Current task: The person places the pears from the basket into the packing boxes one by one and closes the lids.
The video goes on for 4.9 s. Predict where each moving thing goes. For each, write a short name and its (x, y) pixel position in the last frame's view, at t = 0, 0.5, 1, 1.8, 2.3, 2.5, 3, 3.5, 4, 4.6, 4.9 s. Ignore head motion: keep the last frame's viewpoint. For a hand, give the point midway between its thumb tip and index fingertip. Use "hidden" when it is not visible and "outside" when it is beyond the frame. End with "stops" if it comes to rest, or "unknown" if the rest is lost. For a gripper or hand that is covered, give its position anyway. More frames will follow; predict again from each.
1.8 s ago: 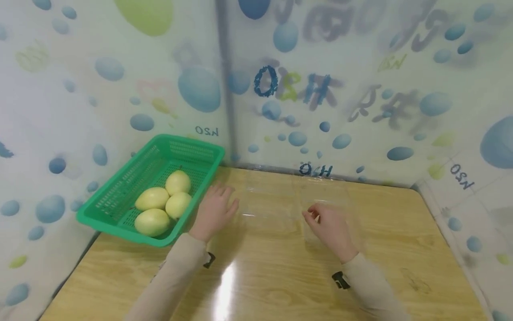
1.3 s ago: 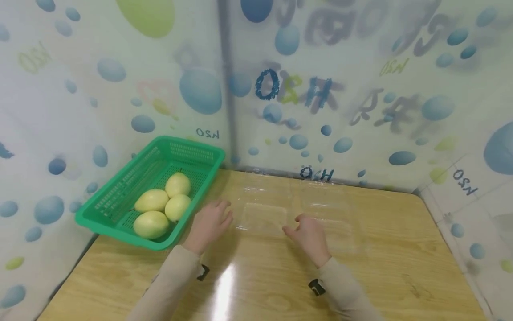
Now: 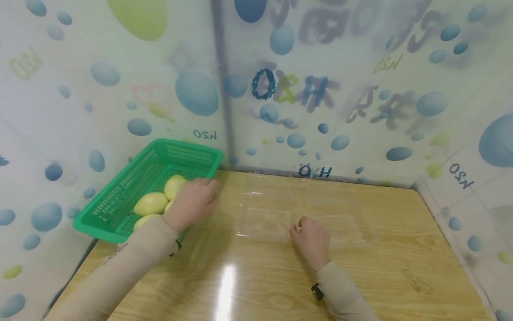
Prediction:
yellow pear: (169, 208) (169, 208) (169, 208) (177, 208) (186, 194) (187, 183) (187, 176) (204, 170) (230, 179) (240, 192) (245, 198)
left hand: (208, 194) (182, 178) (174, 189) (181, 199) (186, 191) (187, 185) (186, 181) (204, 174) (229, 182) (240, 196) (244, 202)
right hand: (293, 228) (291, 229) (291, 229) (287, 218) (285, 218) stops

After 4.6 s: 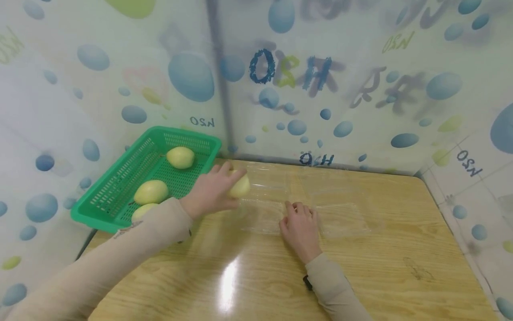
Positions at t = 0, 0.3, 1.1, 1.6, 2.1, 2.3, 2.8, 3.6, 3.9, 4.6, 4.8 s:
yellow pear: (236, 185) (242, 191) (252, 205) (260, 207) (254, 206) (256, 207) (272, 212) stops
left hand: (238, 187) (243, 193) (255, 203) (259, 205) (256, 205) (258, 204) (274, 204) (271, 205) (270, 201) (240, 155) (223, 145)

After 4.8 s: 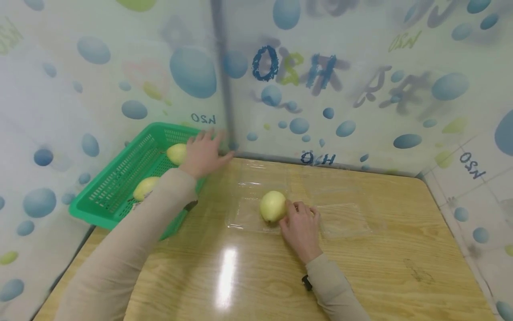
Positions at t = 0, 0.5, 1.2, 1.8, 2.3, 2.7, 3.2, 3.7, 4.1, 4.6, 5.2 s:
yellow pear: (179, 154) (179, 154) (183, 156) (185, 159) (187, 163) (179, 160) (179, 151) (179, 149) (186, 147) (201, 148) (221, 153)
left hand: (225, 143) (188, 136) (181, 156) (184, 162) (186, 162) (183, 158) (183, 152) (182, 149) (189, 147) (203, 147) (223, 155)

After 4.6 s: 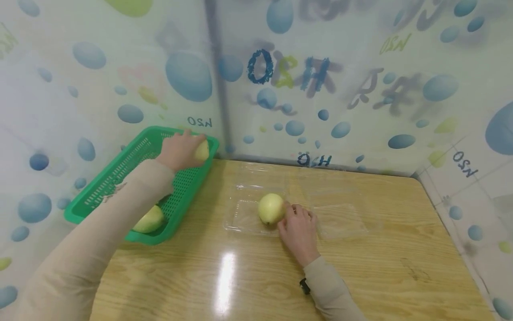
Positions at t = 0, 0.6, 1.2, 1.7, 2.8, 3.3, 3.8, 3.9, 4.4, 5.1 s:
yellow pear: (197, 151) (217, 155) (238, 180) (246, 198) (246, 206) stops
left hand: (200, 150) (219, 157) (245, 182) (250, 199) (249, 205) (252, 197) (249, 206) (247, 206) (248, 205) (238, 178)

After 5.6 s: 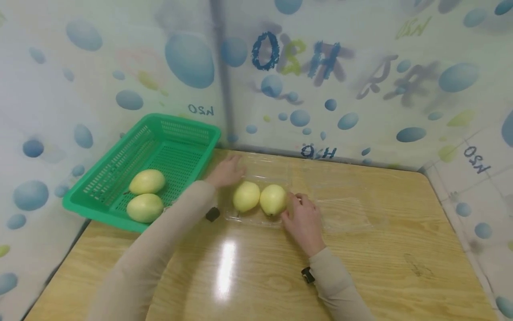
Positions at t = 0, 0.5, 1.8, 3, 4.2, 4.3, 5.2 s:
left hand: (239, 161) (238, 157) (226, 153) (226, 191) (226, 200) stops
right hand: (282, 203) (284, 202) (286, 203) (281, 207) (284, 214) (284, 216) (284, 222)

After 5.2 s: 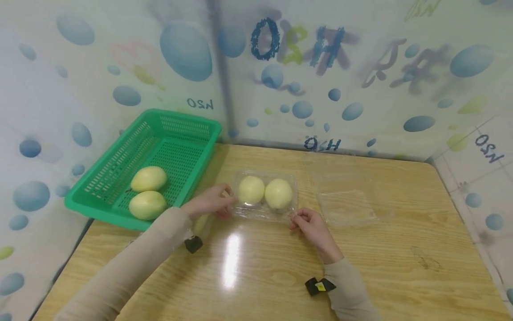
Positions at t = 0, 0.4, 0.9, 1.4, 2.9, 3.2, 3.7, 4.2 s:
yellow pear: (278, 193) (278, 193) (278, 193) (278, 193) (276, 184) (275, 179) (273, 171) (272, 163)
yellow pear: (251, 190) (251, 190) (251, 190) (251, 190) (250, 182) (249, 177) (248, 169) (248, 160)
clear plastic clamshell box: (265, 194) (264, 194) (265, 195) (265, 195) (264, 186) (262, 182) (260, 174) (260, 165)
left hand: (231, 199) (230, 198) (228, 201) (228, 201) (227, 192) (226, 185) (225, 175) (225, 166)
right hand: (287, 217) (288, 219) (288, 218) (289, 219) (286, 206) (288, 191) (285, 180) (283, 171)

